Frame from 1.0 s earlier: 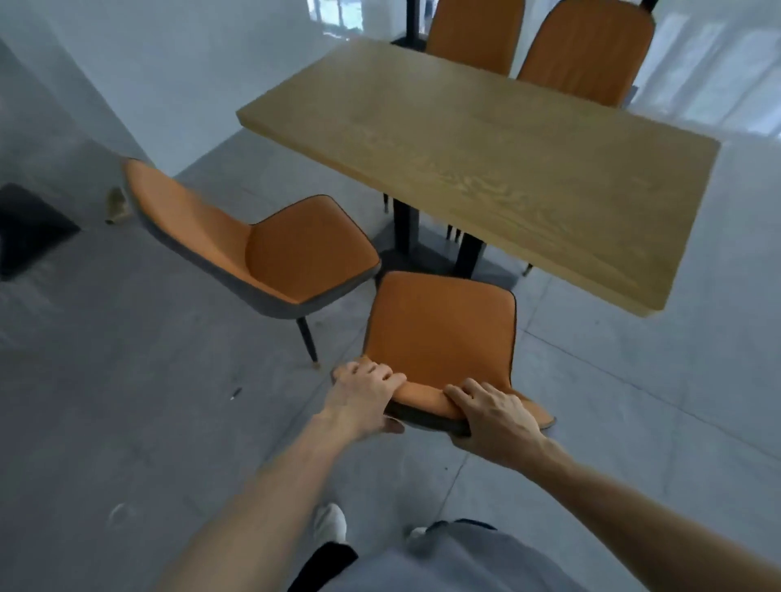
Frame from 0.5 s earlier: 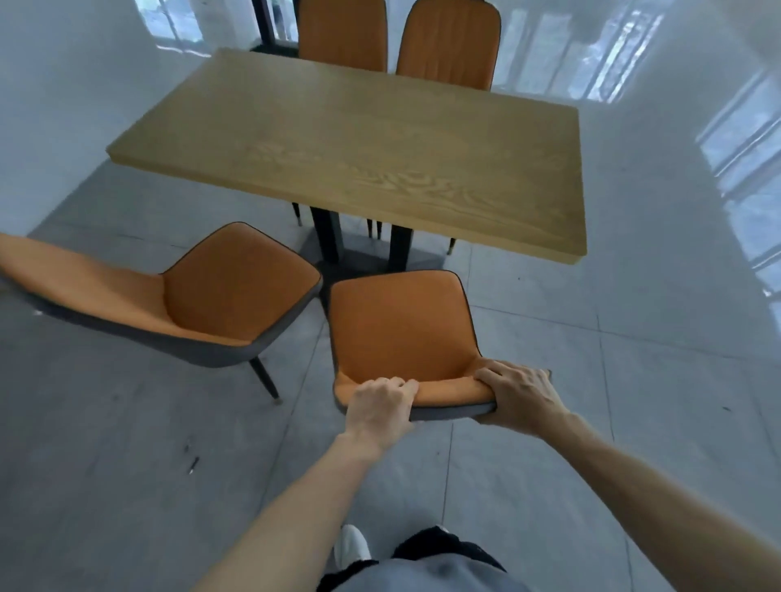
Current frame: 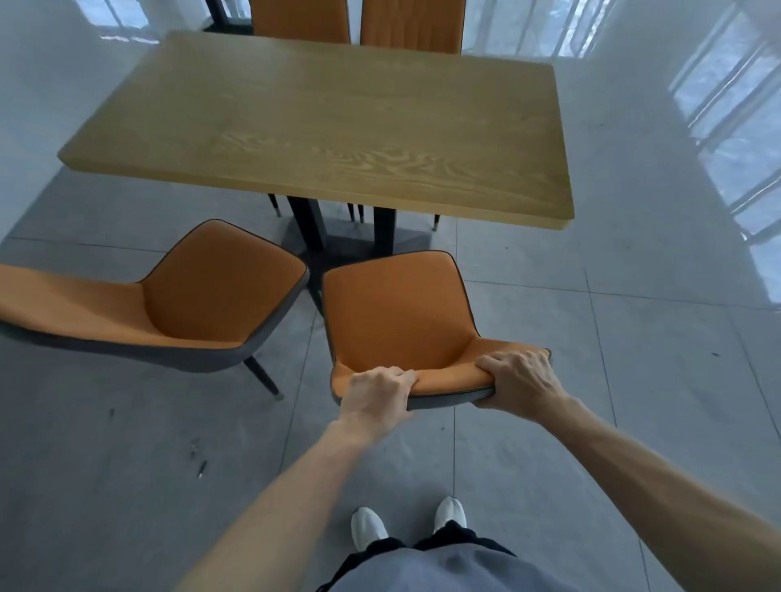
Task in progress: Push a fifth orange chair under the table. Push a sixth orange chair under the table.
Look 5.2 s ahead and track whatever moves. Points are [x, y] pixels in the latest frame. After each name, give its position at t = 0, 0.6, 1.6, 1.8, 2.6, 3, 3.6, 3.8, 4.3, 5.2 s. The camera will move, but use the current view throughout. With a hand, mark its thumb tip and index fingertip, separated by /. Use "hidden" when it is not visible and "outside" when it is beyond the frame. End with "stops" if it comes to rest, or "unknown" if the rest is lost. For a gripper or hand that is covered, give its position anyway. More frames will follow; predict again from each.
orange chair with grey back: [405, 332] [398, 329] [398, 305] [396, 303] [396, 308] [405, 303] [391, 311] stops
orange chair with grey back: [171, 305] [171, 305] [171, 305] [171, 305] [171, 305] [171, 305] [171, 305] [171, 305] [165, 291] [190, 295]
left hand: [417, 402]/[412, 379] [361, 394]/[366, 369] [356, 343]/[358, 323] [351, 339]/[353, 321] [340, 346]/[345, 317] [291, 339]/[293, 325] [49, 422]/[59, 393] outside outside outside
right hand: [482, 401]/[490, 381] [430, 394]/[449, 382] [416, 350]/[434, 332] [408, 348]/[426, 333] [394, 352]/[410, 332] [327, 344]/[333, 329] [87, 420]/[106, 387] [8, 403]/[36, 380] outside [11, 343]/[28, 312]

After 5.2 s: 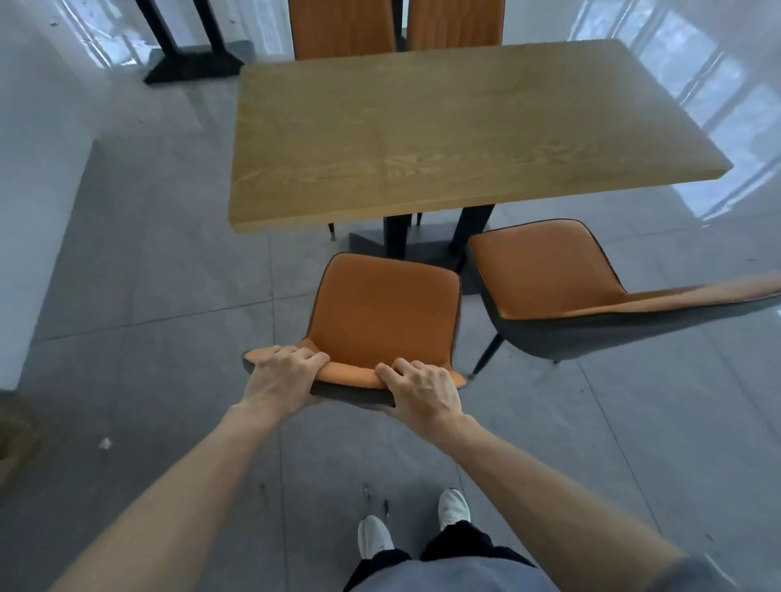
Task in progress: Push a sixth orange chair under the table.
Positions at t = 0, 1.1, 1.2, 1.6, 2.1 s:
orange chair with grey back: [378, 332] [412, 312] stops
left hand: [316, 404]/[316, 373] [413, 368]/[422, 354] [419, 373]/[424, 355] [429, 350]/[431, 338] [439, 356]/[440, 342]
right hand: [383, 418]/[385, 381] [491, 342]/[478, 320] [493, 342]/[480, 320] [500, 348]/[487, 325] [507, 352]/[493, 325]

